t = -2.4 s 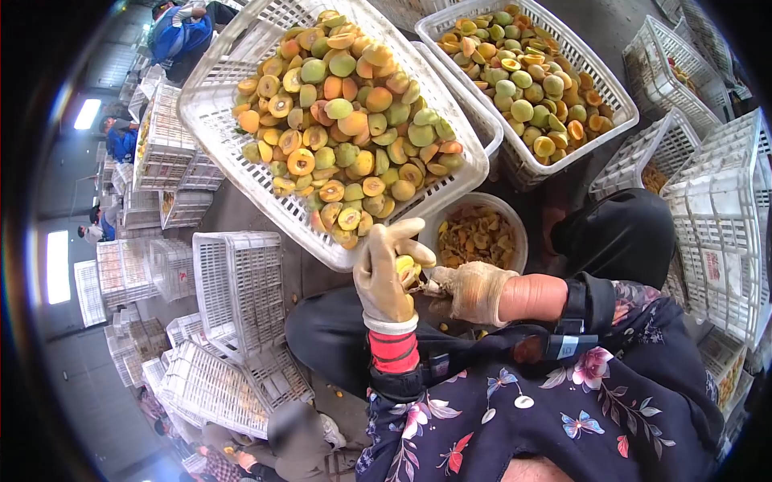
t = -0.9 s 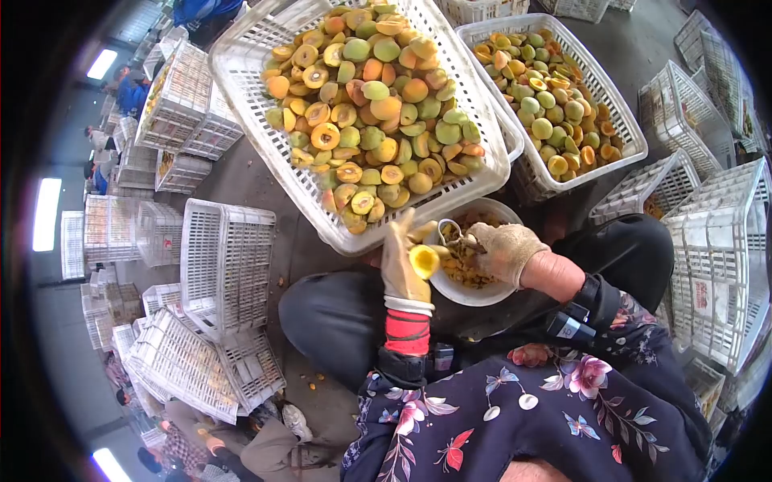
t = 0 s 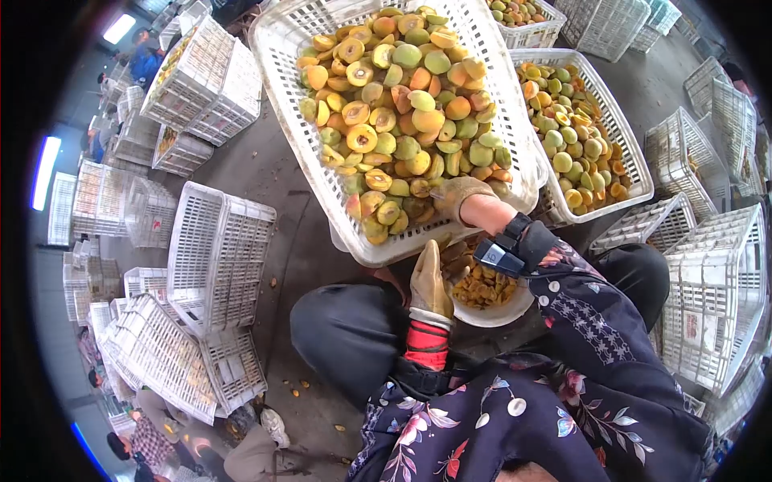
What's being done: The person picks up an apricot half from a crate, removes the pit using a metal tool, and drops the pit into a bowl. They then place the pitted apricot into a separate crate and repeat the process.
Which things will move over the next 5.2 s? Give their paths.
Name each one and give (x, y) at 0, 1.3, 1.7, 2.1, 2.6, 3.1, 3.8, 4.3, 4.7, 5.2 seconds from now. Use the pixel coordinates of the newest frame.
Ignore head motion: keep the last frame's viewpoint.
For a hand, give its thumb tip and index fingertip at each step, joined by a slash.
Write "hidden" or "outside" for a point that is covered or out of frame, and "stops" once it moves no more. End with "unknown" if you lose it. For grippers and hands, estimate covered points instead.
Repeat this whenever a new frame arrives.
metal pitting tool: hidden (482, 288) (477, 279) (474, 280) (472, 281) (475, 295) (495, 277) (488, 281) (525, 209) (412, 98)
yellow apricot half: (425, 188) (485, 268) (460, 270) (467, 270) (466, 269) (477, 274) (444, 268) (443, 279) (528, 221) hidden
left hand: (426, 244)/(446, 238) (496, 253)/(466, 210) (431, 242)/(439, 211) (436, 234)/(450, 211) (425, 227)/(458, 208) (459, 233)/(482, 227) (414, 231)/(439, 222) (420, 243)/(443, 234) (438, 245)/(463, 238) (436, 237)/(453, 230)
right hand: (440, 201)/(444, 196) (487, 311)/(485, 293) (481, 308)/(482, 292) (473, 303)/(482, 287) (474, 304)/(482, 286) (473, 326)/(490, 324) (508, 299)/(509, 282) (502, 297)/(504, 283) (535, 219)/(535, 206) (416, 111)/(429, 95)

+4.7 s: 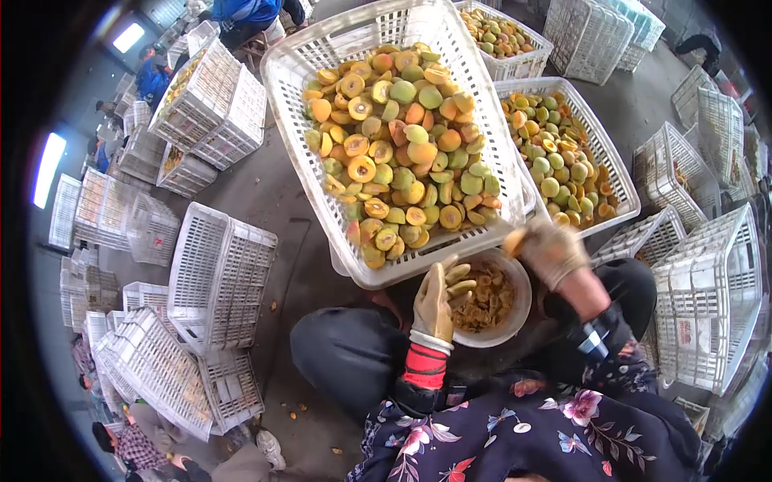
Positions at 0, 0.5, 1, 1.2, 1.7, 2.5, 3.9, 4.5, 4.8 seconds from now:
metal pitting tool: (511, 231) (408, 132) (450, 250) (464, 260) (465, 294) (466, 313) (433, 144) (455, 267) (467, 288)
green apricot half: (416, 134) (413, 133) (452, 278) (453, 281) (454, 288) (455, 287) hidden hidden hidden
large orange apricot half: (422, 152) (422, 152) (422, 152) (422, 152) (422, 152) (422, 152) (413, 150) (435, 270) (441, 285)
left hand: (431, 266)/(454, 260) (430, 259)/(445, 253) (436, 262)/(453, 250) (436, 264)/(451, 252) (430, 260)/(461, 264) (427, 253)/(468, 252) (423, 259)/(440, 251) (407, 256)/(433, 245) (406, 259)/(441, 244)
right hand: (521, 240)/(521, 228) (411, 144)/(423, 129) (458, 279)/(458, 264) (477, 287)/(482, 272) (476, 316)/(482, 301) (480, 348)/(491, 341) (412, 156)/(421, 158) (455, 289)/(453, 262) (471, 315)/(478, 300)

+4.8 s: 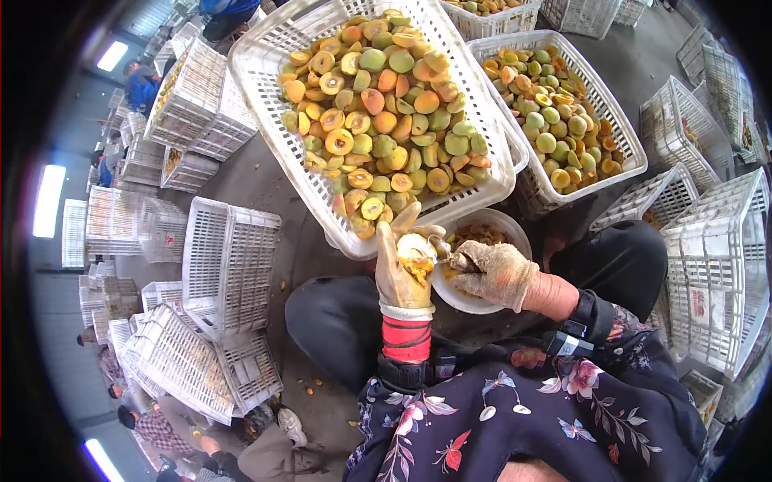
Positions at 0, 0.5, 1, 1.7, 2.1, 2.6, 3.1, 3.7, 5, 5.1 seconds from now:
metal pitting tool: (448, 254) (449, 258) (448, 264) (454, 274) (453, 282) (469, 245) (489, 209) (464, 247) hidden hidden
large orange apricot half: (415, 252) (428, 248) (430, 250) (443, 251) (441, 264) (426, 245) (465, 240) (444, 251) (433, 229) (432, 233)
left hand: (376, 228)/(415, 209) (395, 226)/(417, 204) (405, 222)/(401, 196) (409, 206)/(443, 199) (427, 212)/(462, 215) (391, 209)/(412, 194) (453, 221)/(459, 217) (442, 253)/(445, 227) (433, 241)/(437, 210) (430, 240)/(433, 208)
right hand: (452, 282)/(460, 267) (454, 288)/(465, 272) (447, 288)/(455, 275) (452, 300)/(464, 298) (460, 314)/(473, 310) (467, 267)/(470, 258) (474, 235)/(477, 224) (482, 265)/(483, 254) (499, 279)/(496, 271) (498, 272)/(494, 266)

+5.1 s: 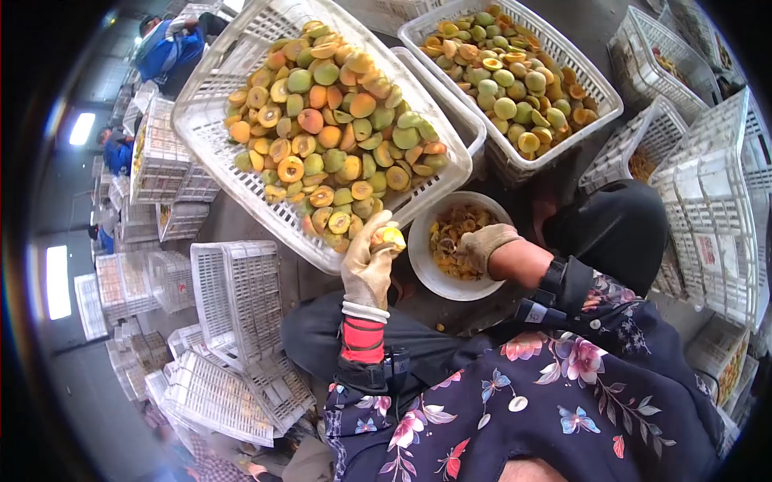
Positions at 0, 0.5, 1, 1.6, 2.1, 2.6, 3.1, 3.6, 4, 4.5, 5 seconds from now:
metal pitting tool: hidden (424, 215) (393, 151) (357, 154) (402, 249) (409, 256) (412, 256) (415, 272) (410, 269) (410, 281) (407, 268)
large orange apricot half: (387, 240) (425, 239) hidden hidden hidden hidden hidden hidden hidden hidden hidden
pale green apricot half: hidden hidden hidden (371, 179) (367, 250) (380, 260) (381, 264) (391, 267) (384, 266) (399, 264) (374, 258)
left hand: (388, 247)/(383, 214) (428, 259)/(418, 225) (390, 243)/(395, 228) (368, 235)/(376, 222) (328, 242)/(365, 214) (344, 246)/(364, 214) (348, 241)/(384, 228) (351, 238)/(400, 245) (338, 243)/(368, 221) (383, 220)/(409, 224) (328, 231)/(357, 211)
right hand: (473, 259)/(471, 253) (432, 250)/(434, 233) (395, 167)/(402, 150) (366, 176)/(377, 165) (405, 274)/(416, 251) (425, 270)/(432, 251) (430, 277)/(440, 258) (424, 294)/(425, 277) (407, 292)/(421, 289) (430, 302)/(436, 288) (456, 265)/(458, 252)

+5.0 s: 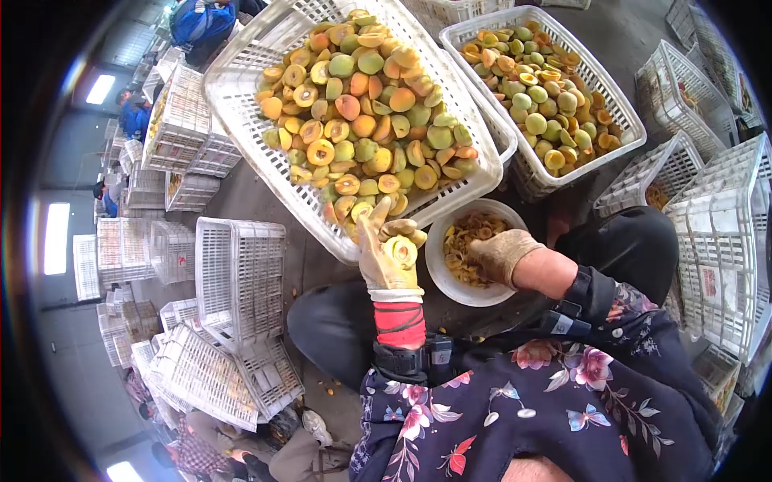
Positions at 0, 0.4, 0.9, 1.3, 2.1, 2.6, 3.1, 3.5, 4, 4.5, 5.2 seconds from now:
metal pitting tool: (432, 266) (431, 255) (448, 238) (511, 103) (396, 209) (428, 239) (437, 248) (434, 263) (434, 264) (442, 250) (436, 262)
pale green apricot half: (401, 252) (426, 255) (425, 262) (500, 118) hidden hidden hidden hidden hidden hidden hidden
yellow apricot half: hidden hidden hidden hidden (409, 221) (409, 238) (422, 244) (416, 256) (413, 257) (421, 246) (426, 244)
left hand: (358, 219)/(388, 203) (401, 222)/(426, 211) (387, 227)/(413, 209) (398, 223)/(425, 211) (421, 229)/(393, 208) (391, 227)/(395, 213) (429, 233)/(405, 209) (389, 234)/(425, 223) (375, 232)/(428, 234) (377, 220)/(418, 209) (394, 213)/(429, 217)
right hand: (478, 269)/(480, 256) (442, 271)/(449, 254) (466, 259)/(468, 240) (501, 122)/(518, 118) (413, 232)/(412, 214) (447, 257)/(456, 245) (449, 262)/(456, 251) (452, 275)/(455, 258) (451, 275)/(457, 262) (449, 276)/(452, 260) (442, 288)/(452, 280)

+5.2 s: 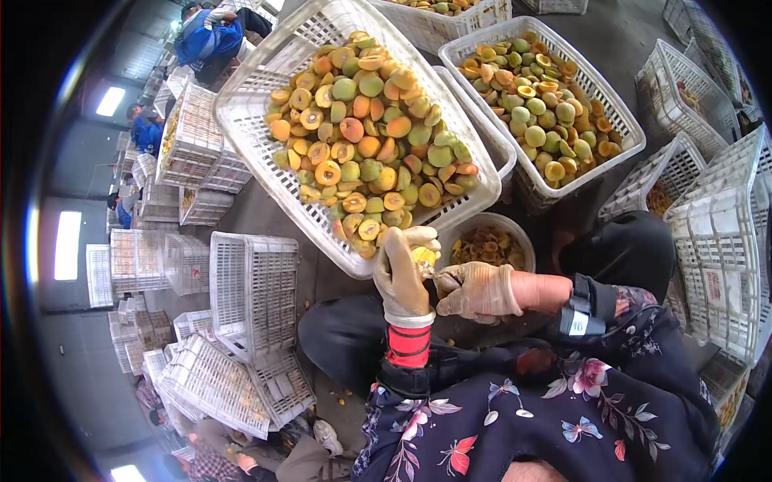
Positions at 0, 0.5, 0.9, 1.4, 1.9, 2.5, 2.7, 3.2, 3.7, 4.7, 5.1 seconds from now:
metal pitting tool: (434, 276) (449, 283) (474, 260) hidden hidden (399, 236) (423, 255) (429, 268) (437, 272) (432, 280) (430, 281)
yellow apricot half: (422, 259) (419, 257) (426, 273) (499, 94) hidden hidden hidden hidden hidden hidden hidden
orange apricot half with dark pit: hidden hidden hidden hidden (352, 115) (401, 242) (403, 267) (414, 269) (424, 273) (415, 272) (422, 270)
left hand: (391, 232)/(426, 234) (387, 224)/(425, 231) (399, 244)/(422, 234) (417, 247)/(443, 235) (397, 241)/(419, 230) (370, 242)/(399, 221) (365, 251)/(399, 233) (373, 245)/(410, 229) (401, 235)/(434, 238) (386, 231)/(419, 231) (406, 228)/(438, 237)
right hand: (439, 300)/(450, 293) (454, 309)/(448, 296) (495, 273)/(495, 264) (492, 109)/(497, 99) (364, 114)/(360, 109) (405, 247)/(413, 234) (427, 283)/(433, 265) (445, 282)/(450, 271) (457, 290)/(450, 273) (438, 300)/(441, 291) (438, 311)/(451, 307)

